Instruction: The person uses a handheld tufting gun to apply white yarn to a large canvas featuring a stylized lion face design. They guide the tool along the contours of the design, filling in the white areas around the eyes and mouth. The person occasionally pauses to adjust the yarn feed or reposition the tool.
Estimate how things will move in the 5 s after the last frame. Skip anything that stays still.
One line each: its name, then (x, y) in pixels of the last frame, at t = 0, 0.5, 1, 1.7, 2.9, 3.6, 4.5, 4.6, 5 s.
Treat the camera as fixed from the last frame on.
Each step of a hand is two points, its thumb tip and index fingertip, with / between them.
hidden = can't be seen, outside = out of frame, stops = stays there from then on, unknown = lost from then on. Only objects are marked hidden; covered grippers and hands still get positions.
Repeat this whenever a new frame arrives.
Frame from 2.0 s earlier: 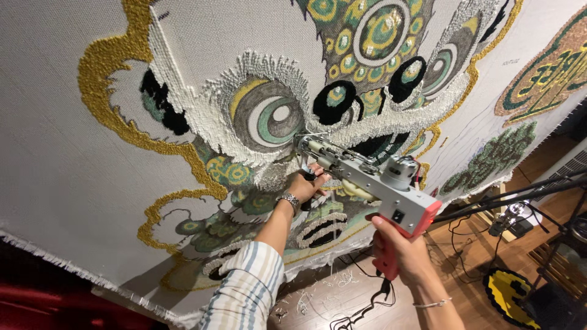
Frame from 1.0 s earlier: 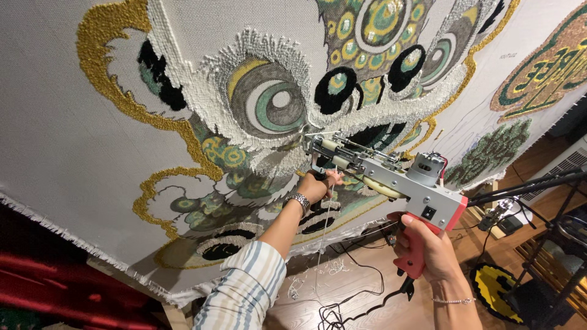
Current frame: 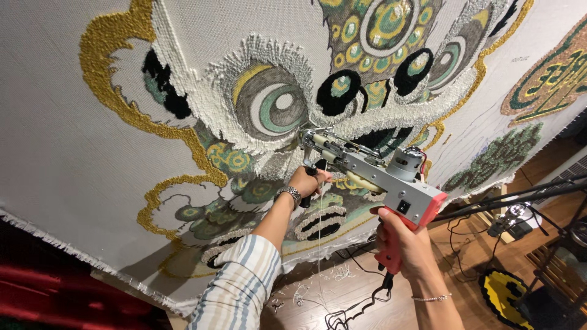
silver and red tufting gun: (385, 185) (378, 182) (400, 187) (416, 195) (387, 184) (371, 182) stops
left hand: (327, 175)/(330, 177) (323, 175)/(322, 179) (339, 177)/(336, 181) (346, 185)/(344, 189) (331, 171)/(329, 172) (320, 158)/(319, 165) (318, 159)/(315, 172) (317, 159)/(315, 170) (321, 160)/(318, 164)
right hand: (383, 212)/(376, 214) (371, 209)/(367, 212) (403, 217)/(395, 219) (424, 226)/(406, 226) (387, 212)/(383, 214) (363, 208)/(366, 215) (363, 205)/(357, 214) (361, 207)/(355, 213) (364, 210)/(363, 212)

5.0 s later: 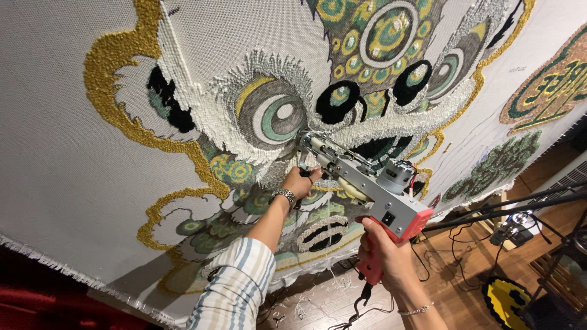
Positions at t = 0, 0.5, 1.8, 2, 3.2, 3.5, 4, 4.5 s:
silver and red tufting gun: (371, 192) (415, 196) (399, 194) (385, 187) stops
left hand: (321, 171)/(319, 175) (346, 185)/(346, 181) (336, 185)/(339, 185) (331, 175)/(330, 177) (325, 167)/(326, 168) (325, 166)/(324, 173) (327, 164)/(327, 166) (326, 164)/(327, 164)
right hand: (367, 222)/(365, 225) (423, 228)/(407, 224) (405, 223)/(386, 225) (388, 218)/(373, 220) (380, 214)/(371, 222) (380, 215)/(372, 221) (381, 216)/(374, 223) (376, 220)/(370, 224)

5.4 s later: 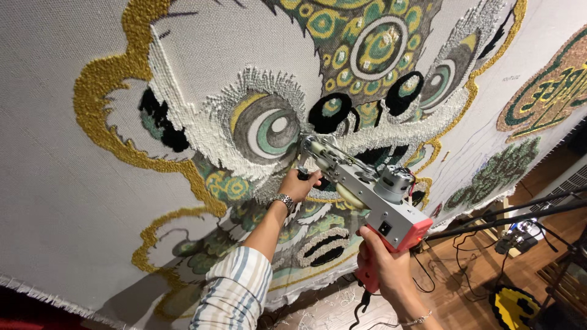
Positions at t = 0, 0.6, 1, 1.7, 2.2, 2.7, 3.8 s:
silver and red tufting gun: (371, 200) (370, 197) (365, 192) (414, 194) (442, 213) (442, 227) (421, 222)
left hand: (320, 174)/(317, 185) (321, 168)/(318, 176) (318, 168)/(316, 175) (350, 183)/(346, 188) (366, 190)/(368, 188) (293, 163)/(300, 169) (356, 211)/(352, 208)
right hand: (365, 231)/(364, 236) (364, 230)/(366, 236) (360, 224)/(363, 231) (425, 231)/(408, 227) (460, 252)/(450, 244) (457, 267)/(437, 255) (440, 261)/(426, 266)

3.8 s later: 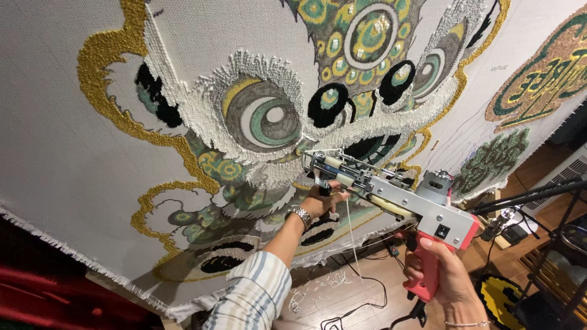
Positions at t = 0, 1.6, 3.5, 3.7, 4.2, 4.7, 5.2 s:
silver and red tufting gun: (411, 205) (306, 209) (353, 193) (356, 195) (370, 196) (400, 212) (413, 211)
left hand: (350, 194)/(346, 193) (260, 225)/(262, 232) (293, 212)/(291, 212) (297, 212)/(294, 212) (309, 207)/(308, 209) (333, 212)/(332, 212) (341, 218)/(345, 218)
right hand: (425, 240)/(412, 246) (481, 3)/(456, 12) unknown

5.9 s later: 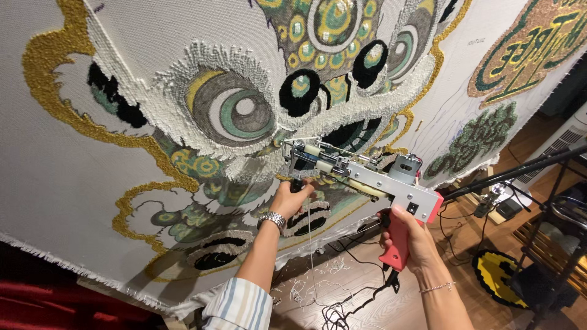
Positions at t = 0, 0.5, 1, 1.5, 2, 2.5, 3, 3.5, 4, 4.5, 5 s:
silver and red tufting gun: (383, 186) (371, 181) (362, 175) (338, 175) (332, 177) (330, 174) (331, 172) (334, 171) (334, 170) stops
left hand: (312, 186)/(310, 189) (306, 180)/(304, 187) (300, 173)/(296, 182) (286, 168)/(284, 173) (280, 168)/(275, 175) (278, 164)/(276, 171) (279, 160)/(269, 168) (278, 159)/(274, 167) (279, 159)/(273, 167) (281, 156)/(274, 166) (283, 157)/(281, 166)
right hand: (396, 208)/(382, 217) (384, 204)/(373, 212) (372, 197)/(368, 202) (334, 197)/(333, 202) (327, 206)/(317, 208) (325, 204)/(318, 209) (324, 200)/(319, 207) (326, 198)/(321, 204) stops

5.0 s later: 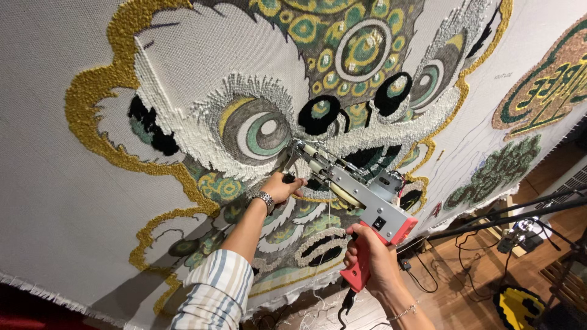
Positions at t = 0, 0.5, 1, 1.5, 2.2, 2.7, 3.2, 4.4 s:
silver and red tufting gun: (362, 198) (364, 197) (364, 201) (362, 202) (419, 216) (439, 221) (454, 230) (448, 222)
left hand: (304, 180)/(301, 188) (309, 179)/(300, 185) (314, 180)/(311, 182) (315, 177)/(314, 178) (350, 193)/(350, 203) (324, 173)/(312, 153) (299, 147)/(287, 137) (309, 207)/(295, 172)
right hand: (358, 227)/(350, 232) (357, 228)/(353, 232) (358, 232)/(360, 238) (358, 234)/(361, 239) (429, 251)/(414, 244) (452, 259)/(427, 243) (465, 270)/(441, 256) (464, 264)/(436, 252)

